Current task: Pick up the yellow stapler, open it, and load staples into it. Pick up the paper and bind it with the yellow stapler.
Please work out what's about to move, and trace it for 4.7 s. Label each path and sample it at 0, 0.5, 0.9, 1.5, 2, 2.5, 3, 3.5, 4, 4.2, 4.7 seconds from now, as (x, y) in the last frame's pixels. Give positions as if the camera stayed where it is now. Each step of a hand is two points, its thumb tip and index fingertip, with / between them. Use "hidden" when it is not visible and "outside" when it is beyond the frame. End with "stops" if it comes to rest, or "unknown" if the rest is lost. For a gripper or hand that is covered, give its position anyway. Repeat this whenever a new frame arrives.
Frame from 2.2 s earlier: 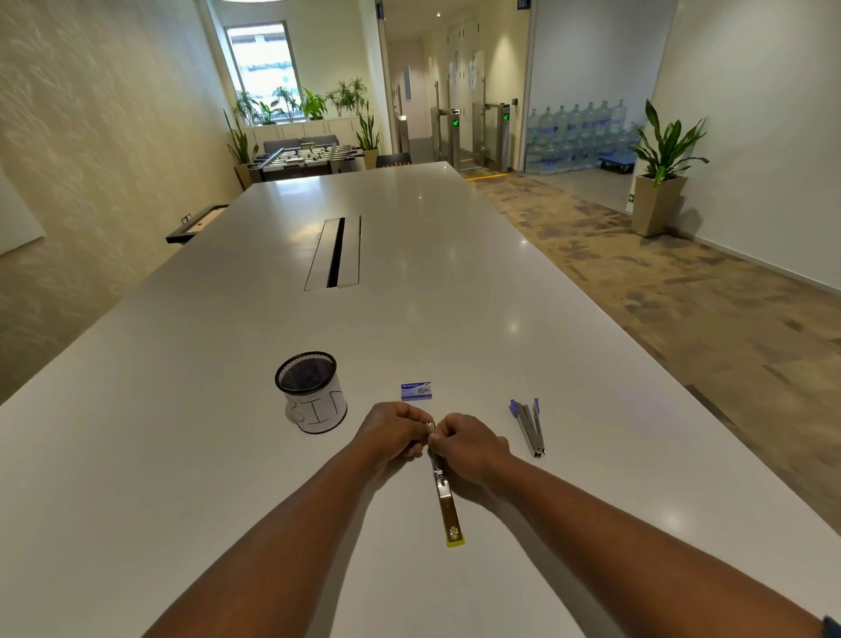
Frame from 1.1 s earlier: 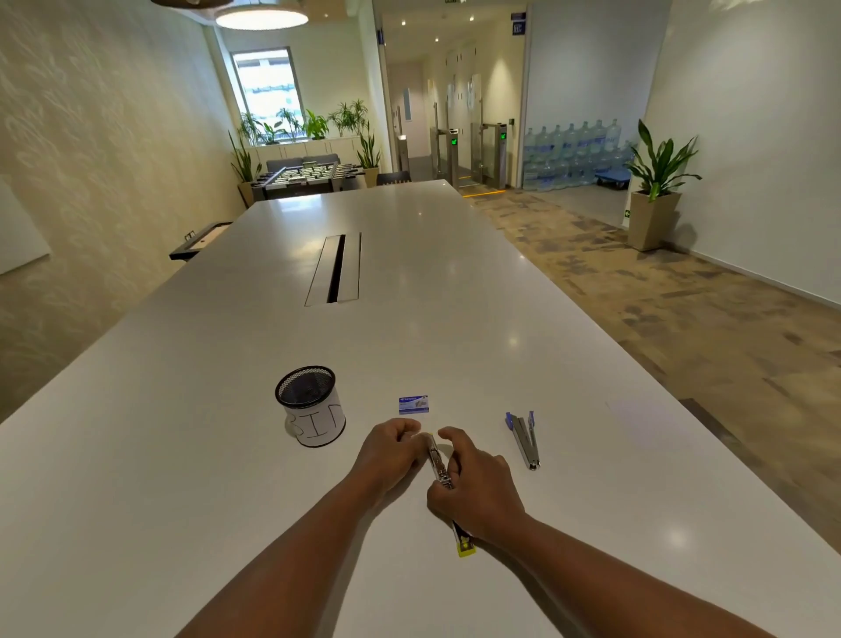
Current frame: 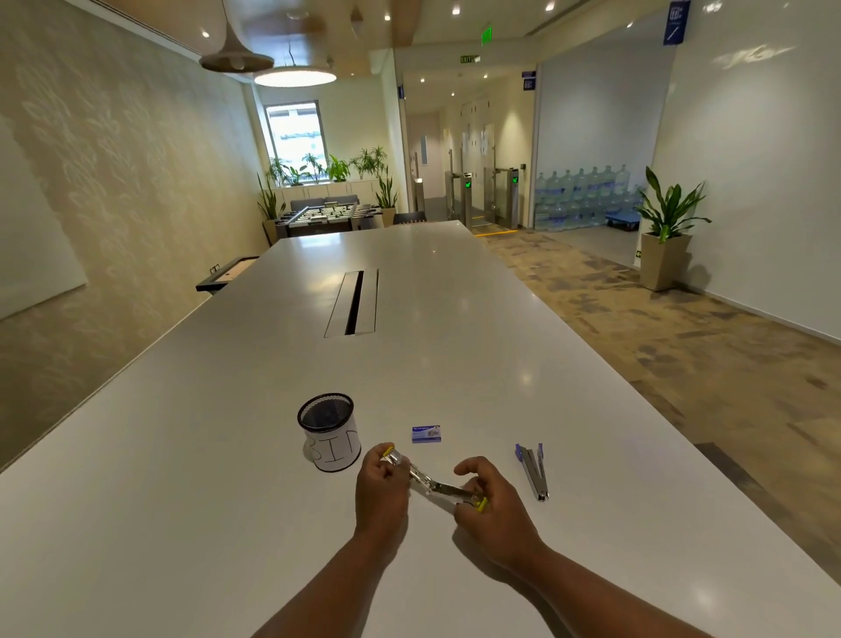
yellow stapler: (432, 487) (433, 476) (440, 495) (439, 505) (439, 499) (582, 466) (713, 479) (714, 477) (558, 457) (521, 462) (473, 484)
small white paper: hidden hidden hidden hidden hidden hidden (649, 454) (659, 466) (502, 446) (454, 469) (436, 493)
left hand: (406, 461)/(402, 447) (415, 451)/(433, 465) (425, 469)/(430, 479) (416, 455)/(423, 483) (409, 460)/(423, 475) (513, 472)/(515, 489) (660, 466)/(630, 426) (652, 467)/(642, 459) (482, 451)/(494, 438) (443, 476)/(442, 445) (432, 486)/(424, 471)
right hand: (462, 508)/(456, 479) (438, 487)/(424, 473) (427, 499)/(433, 502) (423, 505)/(448, 521) (435, 506)/(446, 509) (581, 488)/(585, 473) (697, 492)/(712, 503) (696, 489)/(710, 500) (532, 446)/(529, 445) (494, 454)/(491, 442) (451, 489)/(443, 479)

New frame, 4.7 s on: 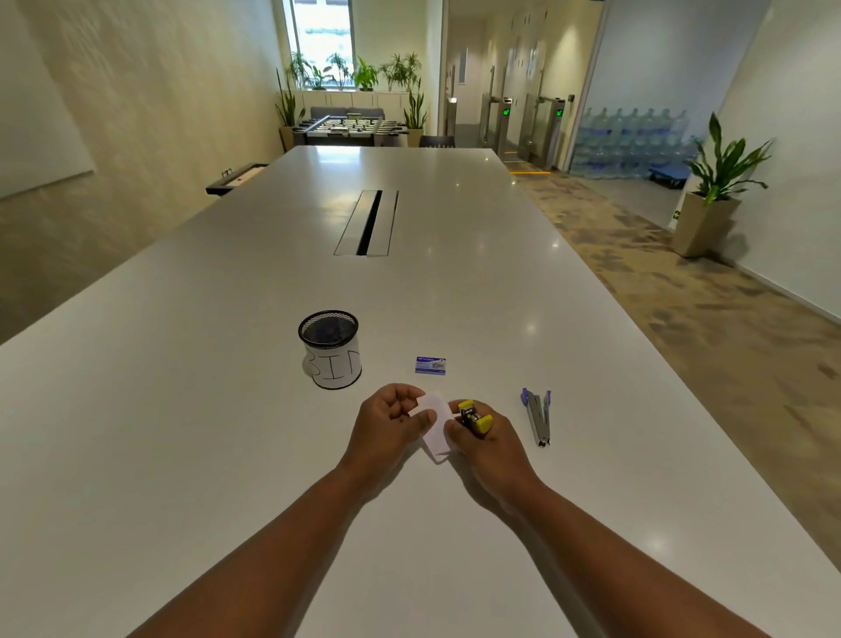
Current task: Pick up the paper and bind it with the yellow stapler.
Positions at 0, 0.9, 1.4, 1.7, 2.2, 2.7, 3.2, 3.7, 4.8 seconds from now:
yellow stapler: (474, 421) (504, 421) (492, 418) (478, 424) (487, 422) (493, 423) (485, 428) stops
small white paper: (435, 425) (447, 426) (439, 446) (427, 428) (444, 433) (447, 402) (436, 417) (438, 437) (435, 443)
left hand: (431, 418)/(424, 401) (408, 415)/(415, 403) (429, 418)/(438, 418) (422, 403)/(427, 404) (457, 395)/(463, 412) (455, 397)/(456, 404) (439, 413)/(440, 413) (451, 420)/(444, 410) (444, 413)/(446, 413)
right hand: (451, 423)/(443, 412) (474, 402)/(470, 402) (462, 416)/(468, 422) (449, 415)/(453, 438) (458, 406)/(458, 394) (464, 409)/(465, 416) (458, 419)/(455, 417) (452, 419)/(460, 429) (454, 423)/(460, 430)

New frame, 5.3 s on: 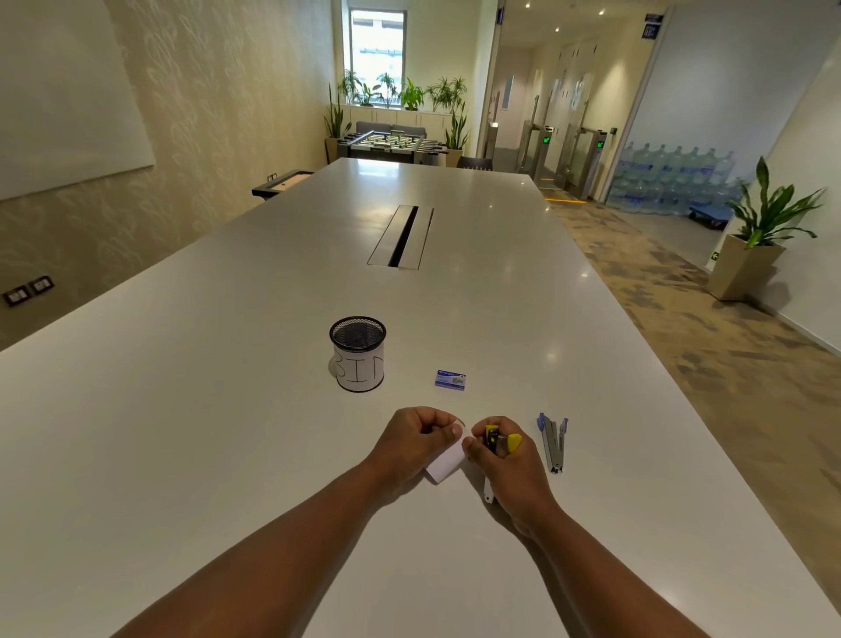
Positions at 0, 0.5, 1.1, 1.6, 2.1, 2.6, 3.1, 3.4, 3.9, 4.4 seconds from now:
yellow stapler: (497, 447) (494, 447) (491, 456) (491, 457) (505, 457) (503, 458) (502, 459) (502, 457) (509, 459) (496, 459)
small white paper: (447, 458) (446, 460) (441, 468) (439, 467) (456, 432) (456, 421) (461, 417) (465, 415) (474, 415) (454, 424)
left hand: (459, 429)/(463, 429) (459, 431)/(461, 432) (459, 442)/(459, 444) (457, 441)/(457, 438) (475, 454)/(464, 415) (477, 453)/(461, 412) (472, 449)/(451, 408) (455, 431)/(446, 408) (412, 413)/(414, 407) (444, 427)/(442, 422)
right hand: (468, 440)/(472, 440) (466, 440)/(467, 444) (461, 455)/(464, 461) (460, 457)/(466, 462) (476, 442)/(481, 451) (473, 445)/(480, 453) (473, 442)/(479, 454) (474, 440)/(481, 457) (485, 443)/(493, 454) (472, 452)/(471, 454)

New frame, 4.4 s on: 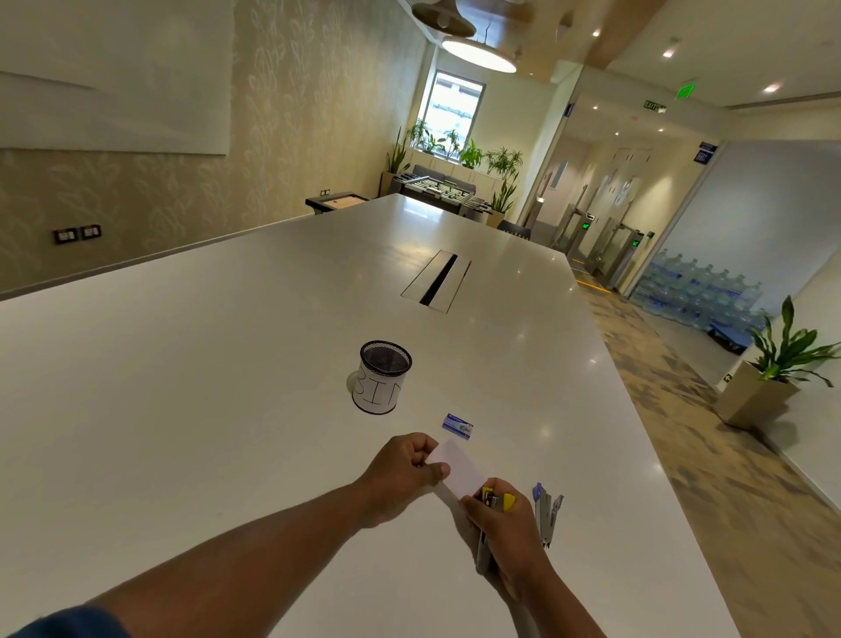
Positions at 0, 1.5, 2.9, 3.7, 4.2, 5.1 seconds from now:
yellow stapler: (489, 516) (483, 520) (470, 509) (475, 505) (475, 510) (500, 476)
small white paper: (456, 470) (450, 476) (463, 465) (477, 465) (479, 469) (451, 444)
left hand: (446, 470)/(445, 464) (436, 472)/(436, 451) (450, 458)/(463, 444) (462, 459)/(467, 446) (464, 464)/(469, 452) (432, 446)/(439, 435)
right hand: (467, 502)/(466, 504) (488, 476)/(476, 482) (461, 484)/(465, 468) (471, 465)/(467, 458) (477, 466)/(471, 460) (489, 469)/(507, 477)

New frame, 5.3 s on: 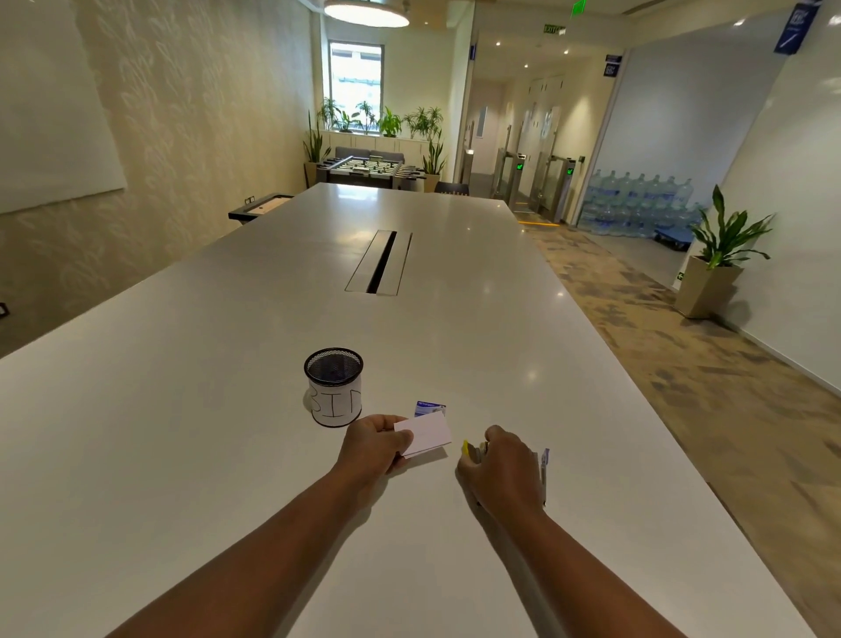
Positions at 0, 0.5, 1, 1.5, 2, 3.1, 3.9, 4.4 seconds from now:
yellow stapler: (473, 453) (475, 464) (476, 476) stops
small white paper: (423, 434) (433, 426) (442, 408) (444, 414) (440, 419) (447, 406) (456, 423) (447, 428)
left hand: (406, 441)/(409, 428) (415, 430)/(419, 413) (421, 410)/(431, 391) (420, 415)/(434, 397) (430, 414)/(437, 413) (435, 409)/(439, 404) (452, 426)/(449, 412) (445, 421)/(440, 406)
right hand: (470, 445)/(487, 459) (461, 445)/(456, 419) (471, 412)/(465, 391) (470, 413)/(462, 398) (471, 423)/(461, 415) (480, 413)/(469, 404) (476, 429)/(467, 411) (469, 431)/(461, 411)

